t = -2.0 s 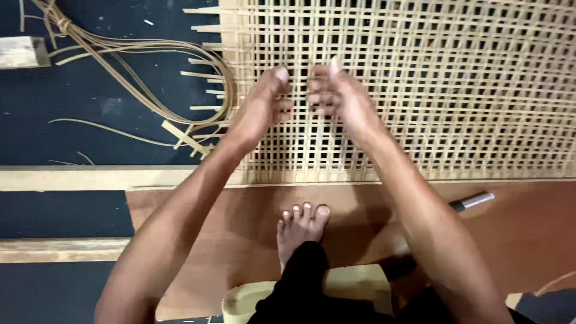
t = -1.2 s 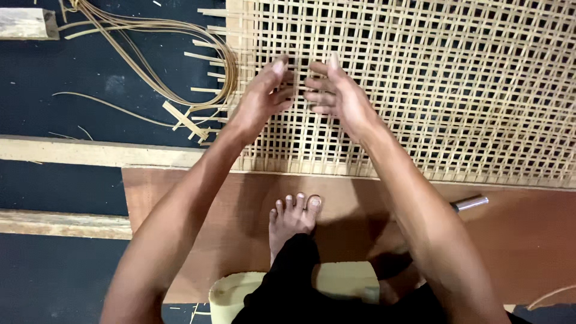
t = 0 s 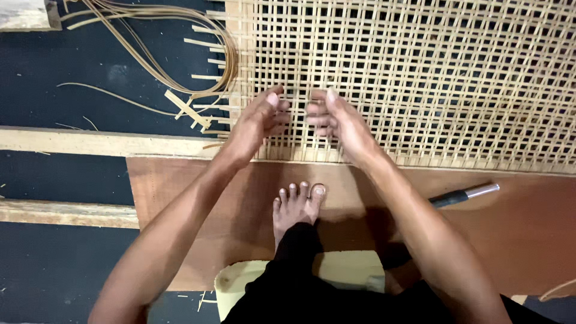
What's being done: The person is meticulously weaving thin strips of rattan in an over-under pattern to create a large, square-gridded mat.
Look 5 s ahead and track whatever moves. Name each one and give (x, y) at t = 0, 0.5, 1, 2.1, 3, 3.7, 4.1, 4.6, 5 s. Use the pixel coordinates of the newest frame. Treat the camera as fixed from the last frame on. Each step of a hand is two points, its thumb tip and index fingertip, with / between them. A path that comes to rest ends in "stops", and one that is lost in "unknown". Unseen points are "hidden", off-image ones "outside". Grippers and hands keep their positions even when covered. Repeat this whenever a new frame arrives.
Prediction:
left hand: (274, 99)/(280, 86) (303, 119)/(293, 103) (278, 140)/(280, 126) (261, 14)/(276, 40) outside/(275, 13) outside outside (283, 57)/(272, 55) (271, 57)/(271, 53)
right hand: (329, 89)/(312, 94) (311, 109)/(298, 110) (325, 120)/(307, 124) (327, 27)/(303, 38) outside/(295, 18) outside outside (305, 51)/(296, 64) (295, 47)/(291, 63)

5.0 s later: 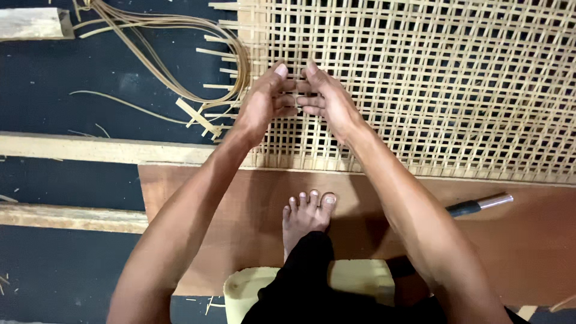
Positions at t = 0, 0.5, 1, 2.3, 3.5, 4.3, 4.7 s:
left hand: (284, 68)/(283, 62) (276, 103)/(279, 99) (269, 104)/(280, 97) (281, 117)/(285, 124) outside (261, 21)/(275, 23) (250, 58)/(273, 78)
right hand: (310, 60)/(303, 72) (318, 99)/(306, 103) (307, 97)/(297, 101) (307, 114)/(296, 122) outside/(290, 1) (297, 19)/(286, 34) (307, 51)/(288, 58)

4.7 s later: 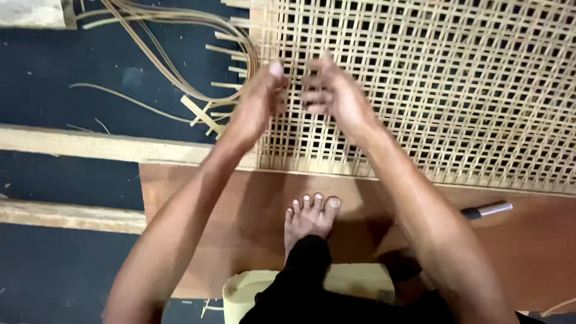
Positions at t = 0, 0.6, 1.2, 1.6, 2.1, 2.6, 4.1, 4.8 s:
left hand: (272, 61)/(290, 82) (285, 75)/(284, 68) (297, 117)/(287, 98) (281, 117)/(284, 101) (293, 140)/(279, 126) (281, 136)/(280, 123) (282, 159)/(279, 138) (290, 175)/(287, 160)
right hand: (329, 57)/(305, 62) (308, 69)/(298, 79) (314, 100)/(301, 104) (312, 104)/(298, 107) (313, 138)/(297, 135) (316, 121)/(298, 126) (304, 59)/(292, 63) (316, 12)/(300, 23)

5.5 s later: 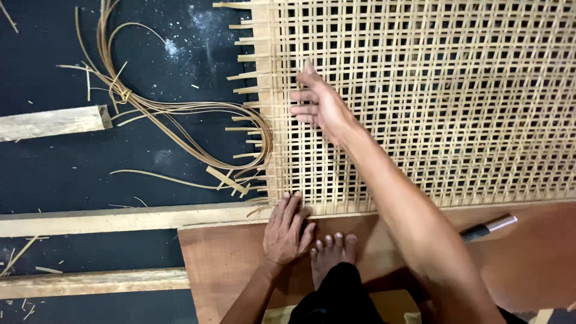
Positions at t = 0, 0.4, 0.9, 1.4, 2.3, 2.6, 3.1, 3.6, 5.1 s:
left hand: (314, 223)/(309, 211) (301, 225)/(293, 209) (274, 194)/(273, 178) (284, 208)/(279, 189) (285, 193)/(280, 169) (273, 184)/(273, 163) (287, 166)/(270, 137) (284, 152)/(276, 124) (257, 190)/(263, 174)
right hand: (306, 65)/(296, 78) (308, 66)/(294, 66) (339, 185)/(323, 180) (299, 180)/(284, 182) (283, 166)/(281, 167) (305, 141)/(281, 144) (295, 129)/(288, 140) (304, 107)/(283, 109) (301, 168)/(280, 150)

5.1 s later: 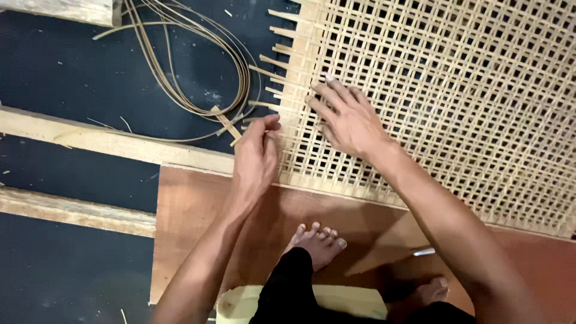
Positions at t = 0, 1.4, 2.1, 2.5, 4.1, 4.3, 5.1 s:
left hand: (271, 135)/(281, 119) (285, 102)/(289, 82) (290, 74)/(296, 48) (305, 60)/(305, 37) (305, 16)/outside outside outside
right hand: (322, 125)/(306, 99) (326, 70)/(300, 69) (347, 22)/(310, 26) (331, 25)/(324, 17) unknown

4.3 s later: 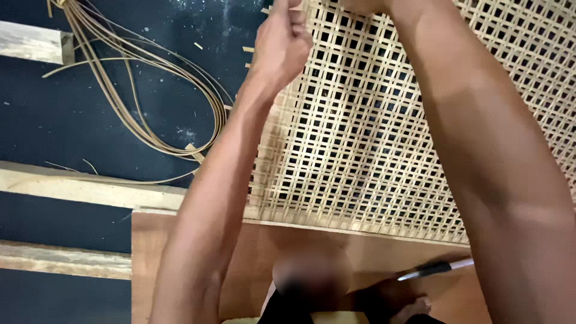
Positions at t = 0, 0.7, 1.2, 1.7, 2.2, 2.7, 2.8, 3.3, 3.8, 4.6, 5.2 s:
left hand: (303, 39)/outside (296, 45)/(306, 24) (265, 134)/(269, 111) (273, 149)/(273, 114) (268, 158)/(269, 133) (258, 183)/(261, 160) (257, 185)/(259, 161) (261, 193)/(265, 165) (261, 200)/(259, 178) (259, 195)/(268, 179) (266, 208)/(276, 194)

